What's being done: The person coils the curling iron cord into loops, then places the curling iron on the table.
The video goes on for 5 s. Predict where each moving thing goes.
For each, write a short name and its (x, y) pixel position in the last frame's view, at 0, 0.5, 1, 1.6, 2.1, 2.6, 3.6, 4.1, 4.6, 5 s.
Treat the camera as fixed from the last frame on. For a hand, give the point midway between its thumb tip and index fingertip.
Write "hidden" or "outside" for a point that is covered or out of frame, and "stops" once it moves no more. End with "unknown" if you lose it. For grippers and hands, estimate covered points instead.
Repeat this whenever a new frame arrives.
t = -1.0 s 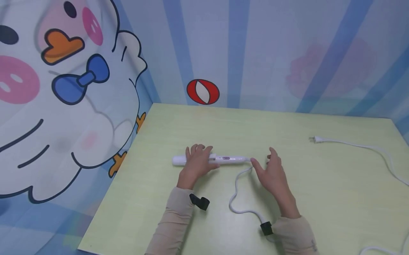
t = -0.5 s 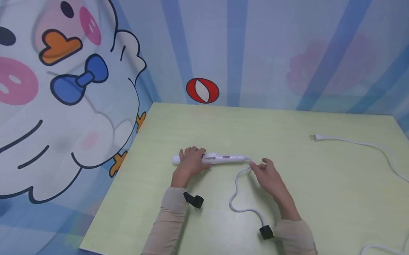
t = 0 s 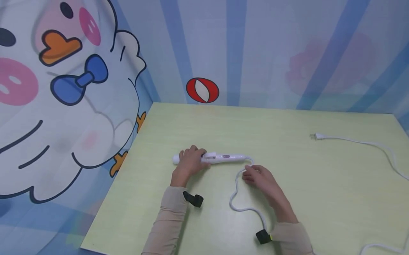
white curling iron with cord: (211, 159) (211, 158) (213, 153) (222, 158) (223, 164) (223, 162) (218, 147) (222, 154) (224, 161) (224, 165)
left hand: (208, 156) (208, 155) (210, 151) (221, 154) (221, 163) (222, 161) (215, 147) (219, 154) (221, 162) (221, 166)
right hand: (243, 163) (234, 169) (233, 168) (241, 164) (249, 163) unknown

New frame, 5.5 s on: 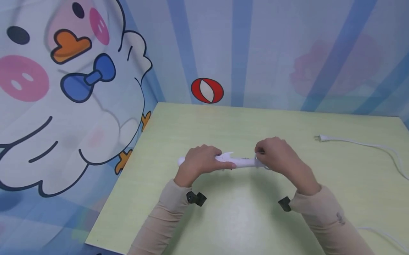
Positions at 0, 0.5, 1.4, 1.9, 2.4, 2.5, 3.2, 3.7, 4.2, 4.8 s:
white curling iron with cord: (225, 161) (221, 146) (225, 146) (228, 151) (228, 156) (229, 156) (227, 141) (229, 138) (227, 142) (229, 151)
left hand: (224, 162) (220, 148) (223, 147) (225, 153) (226, 158) (226, 157) (225, 144) (226, 140) (225, 143) (225, 154)
right hand: (253, 151) (251, 142) (250, 147) (261, 149) (258, 145) (257, 144) (254, 138) (251, 141) (254, 146) (257, 144)

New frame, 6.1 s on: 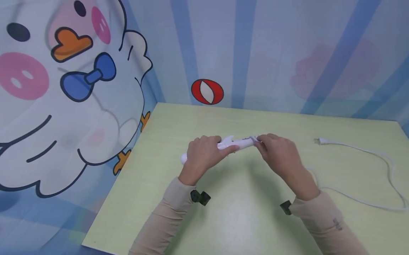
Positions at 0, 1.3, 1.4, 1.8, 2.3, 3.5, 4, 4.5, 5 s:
white curling iron with cord: (226, 147) (232, 150) (232, 151) (230, 162) (229, 164) (224, 138) (226, 140) (232, 149) (236, 163)
left hand: (226, 148) (228, 152) (228, 153) (228, 164) (228, 166) (223, 140) (224, 140) (229, 151) (233, 164)
right hand: (252, 142) (258, 151) (259, 152) (254, 154) (252, 155) (249, 144) (249, 144) (256, 146) (254, 144)

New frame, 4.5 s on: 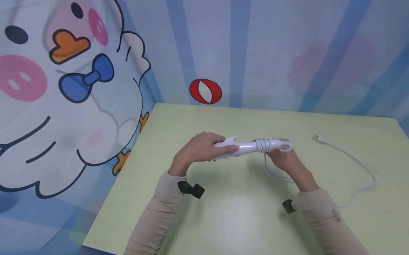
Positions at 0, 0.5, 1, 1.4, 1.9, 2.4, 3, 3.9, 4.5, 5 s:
white curling iron with cord: (230, 148) (234, 161) (229, 157) (224, 147) (223, 142) (226, 141) (230, 153) (230, 163) (226, 152) (224, 144)
left hand: (227, 150) (231, 162) (228, 158) (224, 148) (221, 143) (223, 142) (224, 153) (228, 164) (226, 153) (222, 146)
right hand: (254, 144) (252, 143) (252, 142) (248, 141) (248, 143) (244, 147) (253, 151) (249, 143) (248, 144) (245, 146)

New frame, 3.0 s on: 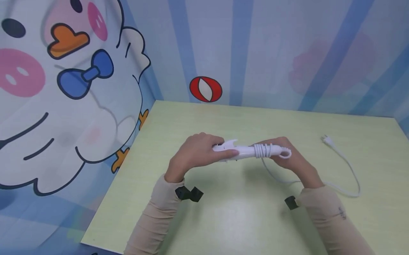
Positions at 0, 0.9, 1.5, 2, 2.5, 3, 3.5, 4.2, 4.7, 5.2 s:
white curling iron with cord: (230, 152) (231, 162) (227, 150) (225, 143) (224, 142) (228, 144) (235, 155) (234, 168) (228, 157) (223, 142)
left hand: (225, 152) (228, 163) (226, 152) (222, 144) (222, 144) (226, 146) (231, 158) (231, 170) (226, 158) (222, 144)
right hand: (253, 150) (249, 142) (248, 143) (246, 144) (245, 147) (249, 148) (246, 148) (250, 143) stops

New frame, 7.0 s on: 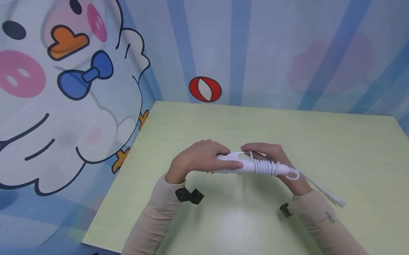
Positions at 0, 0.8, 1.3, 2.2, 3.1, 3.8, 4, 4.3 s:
white curling iron with cord: (235, 163) (228, 167) (226, 153) (229, 137) (233, 151) (235, 165) (233, 167) (230, 164)
left hand: (228, 164) (224, 168) (224, 155) (226, 138) (228, 152) (230, 165) (230, 167) (230, 163)

